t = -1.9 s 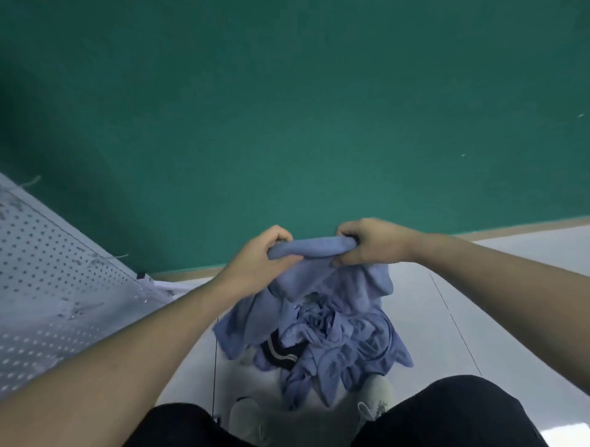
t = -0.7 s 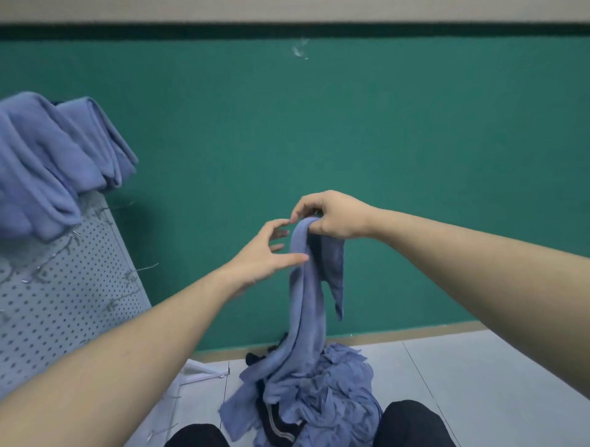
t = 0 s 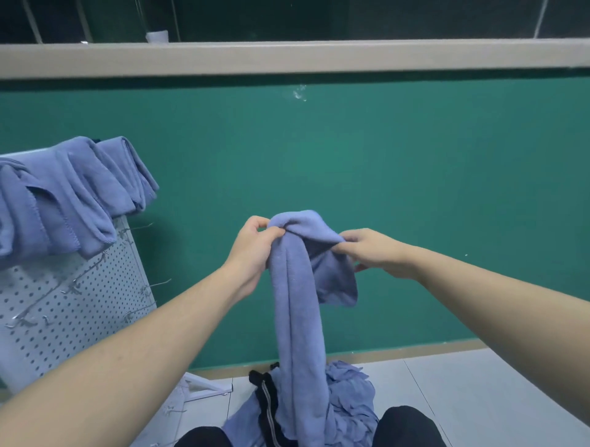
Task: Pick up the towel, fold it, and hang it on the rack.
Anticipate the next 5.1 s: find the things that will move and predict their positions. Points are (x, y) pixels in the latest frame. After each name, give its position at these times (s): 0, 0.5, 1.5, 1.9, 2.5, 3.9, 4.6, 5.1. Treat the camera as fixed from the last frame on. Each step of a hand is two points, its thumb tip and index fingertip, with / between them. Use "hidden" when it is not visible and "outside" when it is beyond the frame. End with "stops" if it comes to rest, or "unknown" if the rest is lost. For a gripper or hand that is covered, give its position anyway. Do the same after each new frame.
blue towel: (302, 309) (297, 319) (303, 334) (321, 331) (314, 350) (295, 352) (307, 365) (313, 356)
left hand: (281, 231)/(280, 229) (256, 251)/(272, 233) (230, 237)/(243, 230) (240, 254)/(247, 247) (298, 243)/(294, 241) (292, 253)/(298, 246) (274, 273)/(276, 265) (268, 266)/(272, 267)
right hand: (335, 249)/(330, 256) (319, 227)/(316, 235) (361, 246)/(376, 241) (351, 233)/(363, 233) (310, 224)/(329, 230) (313, 264)/(321, 261) (317, 275)/(346, 271) (323, 260)/(329, 245)

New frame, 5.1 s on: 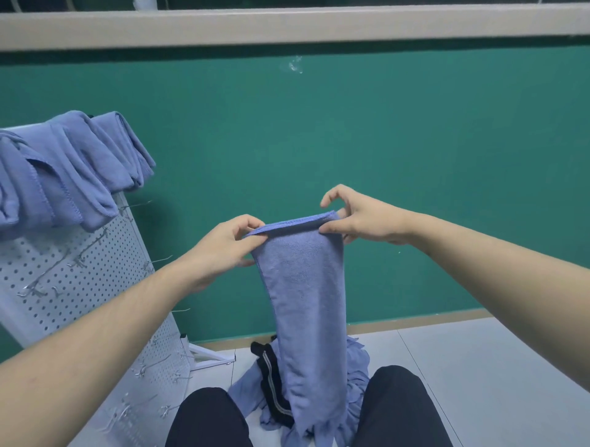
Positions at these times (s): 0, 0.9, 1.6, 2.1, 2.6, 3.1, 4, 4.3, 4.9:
blue towel: (309, 318) (302, 321) (314, 327) (297, 340) (310, 331) (305, 347) (312, 348) (306, 330) (318, 310)
left hand: (265, 236)/(269, 237) (289, 244)/(293, 241) (290, 277)/(290, 271) (259, 268)/(265, 271) (277, 293)/(272, 266) (269, 291)/(273, 282) (287, 302)/(296, 296) (279, 275)/(282, 277) (280, 244)/(276, 254)
right hand: (319, 230)/(324, 216) (309, 267)/(296, 279) (312, 257)/(308, 271) (316, 282)/(310, 287) (329, 292)/(321, 278) (332, 284)/(318, 283) (332, 309)/(328, 298) (326, 273)/(333, 277) (329, 230)/(336, 249)

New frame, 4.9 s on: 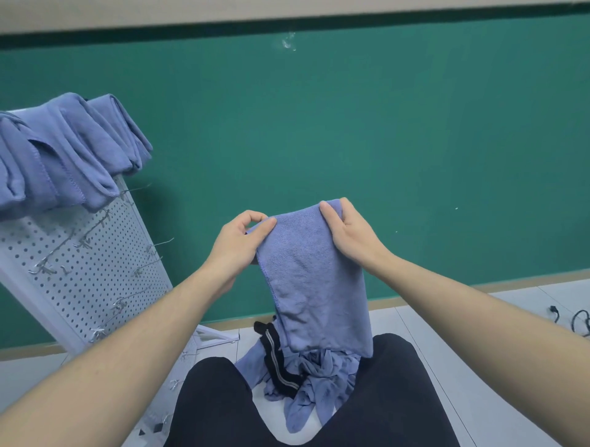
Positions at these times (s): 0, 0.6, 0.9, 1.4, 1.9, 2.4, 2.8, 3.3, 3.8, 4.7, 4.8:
blue towel: (313, 279) (313, 286) (307, 296) (290, 296) (293, 266) (282, 267) (260, 260) (230, 288) (153, 306) (94, 271) (85, 273)
left hand: (275, 218)/(272, 227) (282, 247)/(273, 247) (292, 240)/(281, 242) (302, 223)/(284, 232) (289, 222)/(290, 220) (240, 218)/(234, 214) (228, 259)/(225, 246) (204, 285)/(198, 273) (127, 277)/(120, 279) (66, 229)/(79, 220) (59, 221)/(74, 220)
right hand: (322, 203)/(330, 222) (311, 243)/(324, 240) (302, 234)/(321, 239) (289, 251)/(286, 251) (289, 270)/(296, 239) (279, 274)/(287, 261) (256, 254)/(265, 240) (213, 277)/(215, 262) (122, 266)/(120, 254) (89, 256)/(71, 251) (82, 247)/(66, 236)

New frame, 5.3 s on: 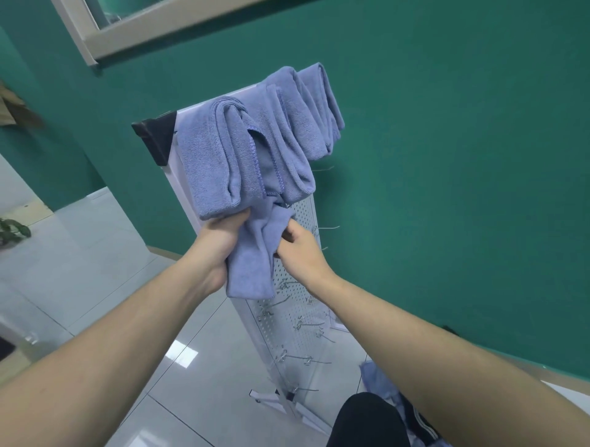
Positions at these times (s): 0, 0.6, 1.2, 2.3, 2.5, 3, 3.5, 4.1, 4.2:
blue towel: (258, 247) (263, 255) (271, 255) (269, 233) (272, 246) stops
blue towel: hidden hidden hidden hidden hidden (483, 423) (483, 423) (493, 416) (495, 400)
left hand: (254, 204)/(261, 210) (257, 215)/(266, 225) (258, 258)/(256, 224) (307, 288)/(301, 271) (384, 312)/(372, 290) (461, 348)/(451, 334) (469, 388)/(464, 380) (480, 393)/(477, 394) (480, 379)/(478, 381)
right hand: (265, 233)/(261, 227) (277, 226)/(294, 209) (276, 226)/(269, 212) (363, 250)/(363, 243) (419, 277)/(417, 268) (512, 343)/(508, 335) (500, 396)/(499, 396) (514, 399)/(506, 402) (521, 385)/(507, 381)

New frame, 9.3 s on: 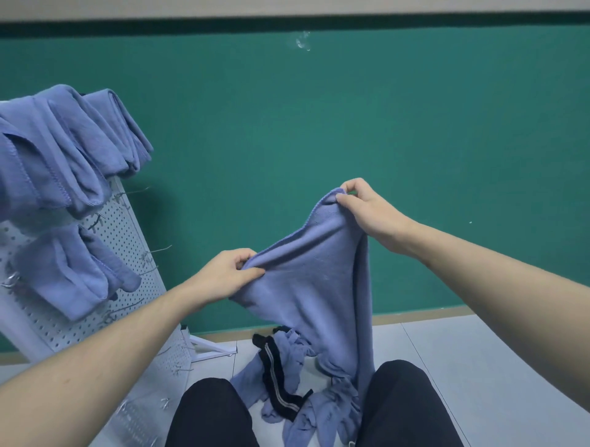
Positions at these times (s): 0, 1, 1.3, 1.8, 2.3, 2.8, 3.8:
blue towel: (323, 281) (317, 308) (313, 325) (306, 349) (306, 357) (303, 366) (300, 353)
left hand: (263, 270)/(256, 274) (240, 250)/(235, 257) (251, 247)/(249, 248) (294, 260)/(290, 266) (292, 274)/(295, 268) (295, 284)/(293, 273) (284, 272)/(293, 262)
right hand: (336, 194)/(337, 197) (365, 205)/(361, 216) (349, 223)/(363, 225) (301, 254)/(310, 267) (307, 276)/(305, 276) (315, 299)/(290, 280) (328, 312)/(340, 305)

